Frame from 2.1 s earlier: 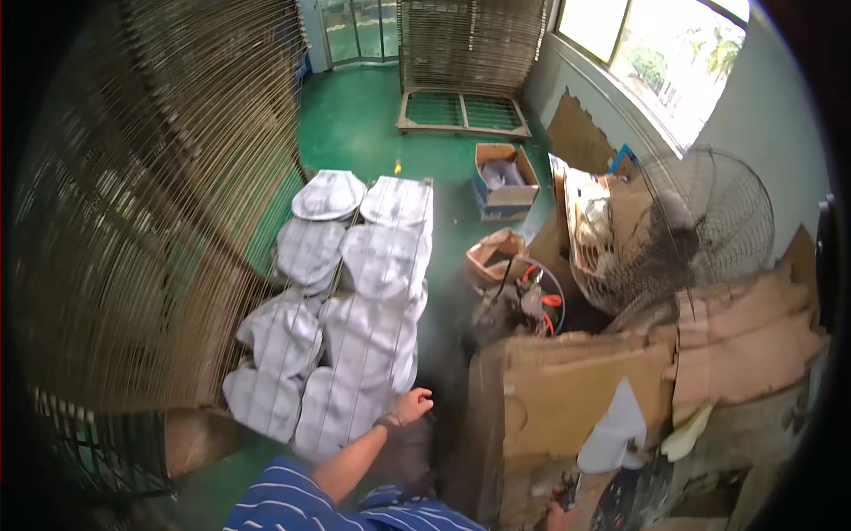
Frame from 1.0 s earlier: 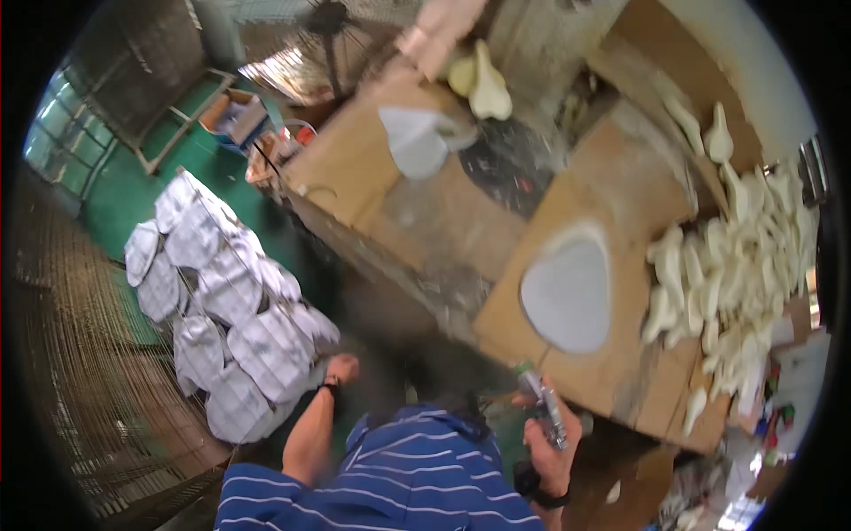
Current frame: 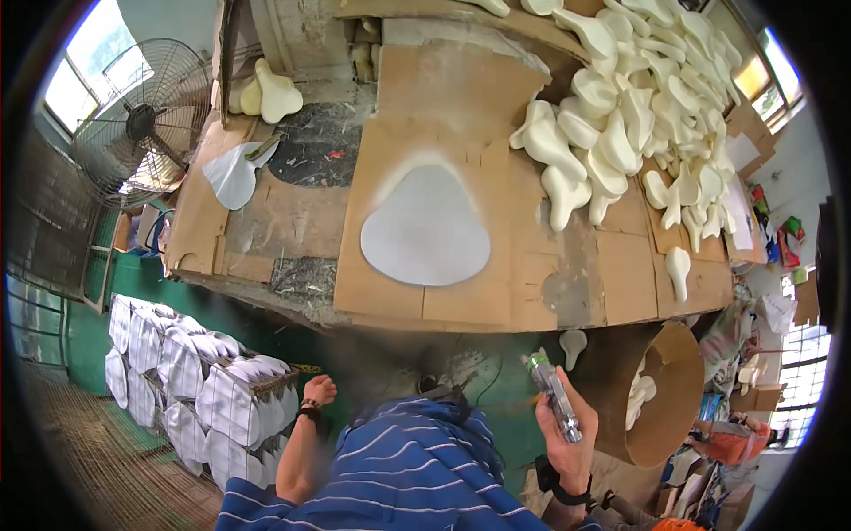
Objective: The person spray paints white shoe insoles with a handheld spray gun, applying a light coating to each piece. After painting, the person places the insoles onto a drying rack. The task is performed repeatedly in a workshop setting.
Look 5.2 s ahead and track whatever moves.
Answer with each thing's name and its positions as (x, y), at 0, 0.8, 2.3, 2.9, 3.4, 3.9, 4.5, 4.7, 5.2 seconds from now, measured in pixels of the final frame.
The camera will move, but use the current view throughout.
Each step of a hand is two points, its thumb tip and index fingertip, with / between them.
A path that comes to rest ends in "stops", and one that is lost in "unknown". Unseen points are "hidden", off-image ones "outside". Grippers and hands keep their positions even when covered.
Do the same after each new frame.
metal spray gun: (555, 396) (552, 388) (550, 376) (562, 383) (569, 370) (561, 394) (551, 395) (563, 404) (554, 402)
left hand: (328, 380)/(328, 377) (330, 404)/(333, 402) (335, 393)/(335, 391) (333, 387)/(336, 385) (341, 383)/(341, 381) (341, 383)/(341, 380) (358, 311)/(359, 307) (374, 273)/(368, 266) (375, 267)/(366, 259)
right hand: (540, 406)/(559, 372) (545, 404)/(550, 364) (539, 390)/(550, 351) (553, 398)/(563, 358) (557, 386)/(570, 348) (558, 412)/(564, 371) (536, 410)/(555, 374) (551, 421)/(564, 386) (543, 416)/(556, 377)

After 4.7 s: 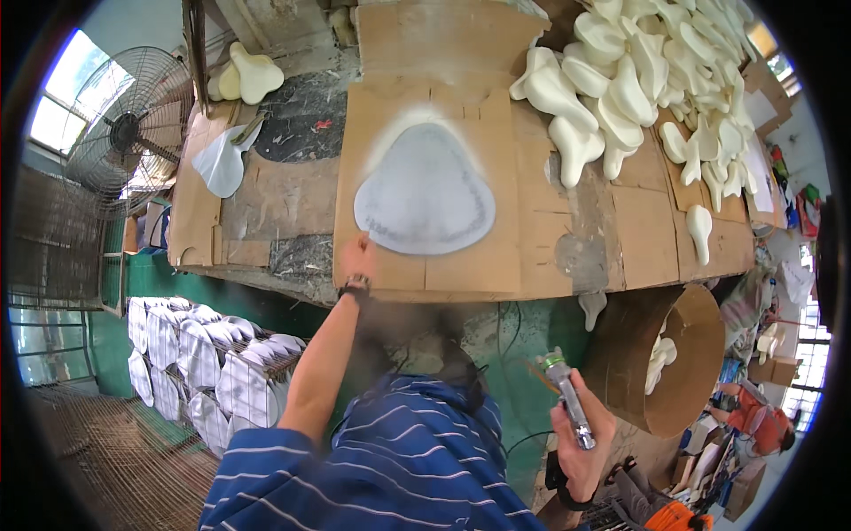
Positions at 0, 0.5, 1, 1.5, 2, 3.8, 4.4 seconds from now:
metal spray gun: (568, 398) (556, 400) (571, 367) (552, 320) (415, 290) (250, 337) (509, 322)
white pear-shaped fabric piece: (424, 192) (428, 191) (436, 190) (370, 137) (215, 347) (168, 397) (168, 397)
left hand: (374, 244)/(366, 237) (374, 238)/(363, 230) (384, 225)/(384, 223) (317, 165)/(326, 132) (221, 379)/(210, 350) (285, 356)/(287, 353) (341, 389)/(347, 396)
right hand: (554, 416)/(570, 378) (543, 415)/(559, 372) (553, 376)/(570, 333) (542, 332)/(541, 314) (420, 315)/(424, 293) (248, 348)/(250, 330) (499, 336)/(500, 302)

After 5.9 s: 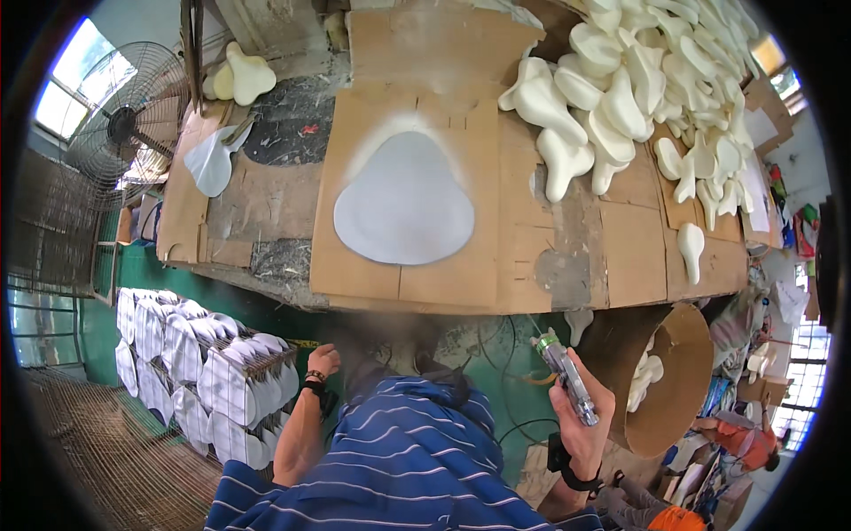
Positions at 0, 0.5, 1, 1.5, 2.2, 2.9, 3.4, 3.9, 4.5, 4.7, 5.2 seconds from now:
metal spray gun: (568, 378) (523, 352) (467, 377) (514, 380) (463, 400) (487, 403) (504, 398) (493, 421) (543, 404) (543, 390) (534, 367)
white pear-shaped fabric piece: (404, 203) (404, 203) (404, 203) (404, 203) (404, 203) (404, 203) (404, 203) (404, 203) (409, 203) (406, 202) (418, 146)
left hand: (334, 353)/(333, 346) (323, 384)/(328, 379) (312, 351)/(313, 345) (314, 371)/(315, 365) (320, 356)/(323, 352) (321, 360)/(325, 353) (322, 352)/(323, 346) (332, 275)/(329, 270) (355, 239)/(344, 229) (354, 232)/(354, 233) (360, 149)/(373, 120)
right hand: (556, 389)/(570, 356) (508, 367)/(520, 323) (454, 393)/(465, 347) (491, 402)/(515, 358) (461, 415)/(465, 367) (480, 416)/(491, 368) (492, 419)/(509, 373) (487, 426)/(506, 393) (533, 413)/(552, 384) (530, 400)/(549, 366) (523, 380)/(535, 344)

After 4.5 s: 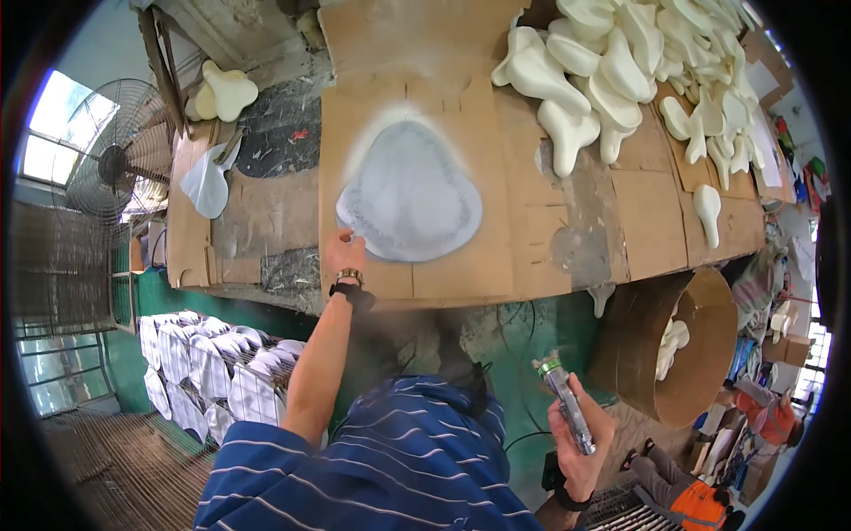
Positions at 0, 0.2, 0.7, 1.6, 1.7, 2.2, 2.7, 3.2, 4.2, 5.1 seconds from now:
metal spray gun: (565, 402) (565, 388) (554, 364) (299, 373) (286, 377) (213, 387) (224, 383) (304, 394) (546, 375) (598, 365)
white pear-shaped fabric piece: (410, 195) (407, 194) (404, 139) (215, 416) (216, 418) (200, 464) (222, 435) stops
left hand: (360, 241)/(348, 232) (358, 233)/(358, 234) (344, 154)/(354, 120) (226, 435)/(217, 414) (227, 438)/(218, 420) (203, 468)/(200, 469) (238, 401)/(241, 400) (339, 367)/(338, 360) (347, 383)/(345, 377) (355, 371)/(354, 365)
right hand: (555, 413)/(574, 380) (552, 399)/(570, 362) (544, 378)/(554, 341) (295, 383)/(304, 369) (282, 385)/(292, 372) (215, 400)/(222, 393) (224, 396)/(233, 387) (303, 407)/(302, 382) (539, 386)/(546, 344) (591, 381)/(602, 344)

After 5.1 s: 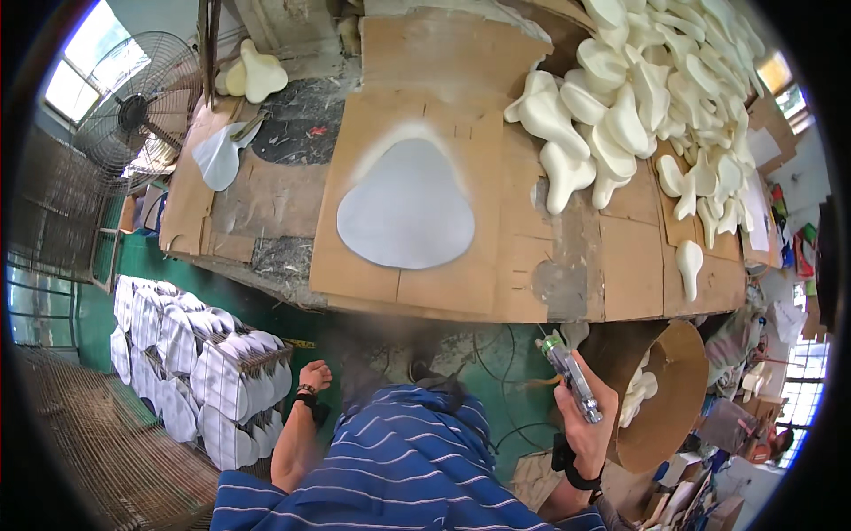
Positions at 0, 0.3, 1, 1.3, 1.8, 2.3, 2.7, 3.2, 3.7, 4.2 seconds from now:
metal spray gun: (569, 376) (556, 341) (544, 344) (513, 387) (477, 389) (509, 375) (515, 379) (496, 399) (530, 417) (528, 393)
left hand: (325, 369)/(325, 363) (323, 369)/(323, 364) (320, 374)/(322, 368) (318, 369)/(320, 365) (310, 362)/(311, 356) (313, 362)/(314, 357) (316, 353)/(317, 347) (326, 298)/(327, 294) (358, 249)/(347, 242) (373, 204)/(373, 205)
right hand: (561, 390)/(574, 356) (544, 353)/(558, 317) (529, 356)/(541, 318) (505, 399)/(518, 357) (475, 404)/(483, 358) (496, 398)/(508, 349) (505, 394)/(521, 349) (494, 413)/(506, 370) (524, 424)/(544, 389) (516, 403)/(533, 373)

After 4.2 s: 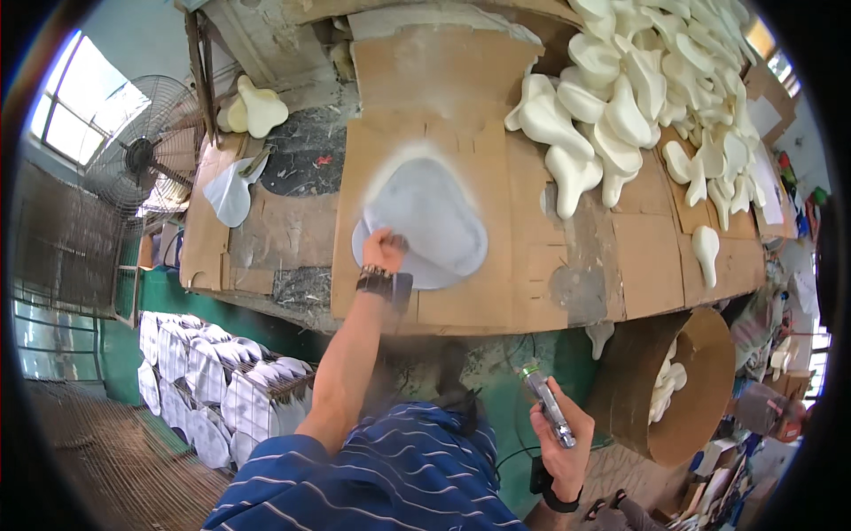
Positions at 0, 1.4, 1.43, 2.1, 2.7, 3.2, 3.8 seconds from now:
metal spray gun: (548, 405) (269, 410) (263, 412) (261, 412) (349, 442) (522, 446) (514, 412)
white pear-shaped fabric piece: (425, 219) (224, 481) (223, 483) (256, 465) stops
left hand: (385, 229)/(385, 230) (229, 494)/(225, 492) (227, 497)/(223, 495) (279, 452)/(294, 453) (330, 407)/(337, 405) (334, 407)/(334, 402) (346, 406)/(345, 402)
right hand: (537, 416)/(552, 385) (270, 425)/(280, 412) (265, 427)/(274, 413) (261, 425)/(270, 412) (342, 454)/(349, 427) (510, 453)/(529, 420) (515, 427)/(510, 382)

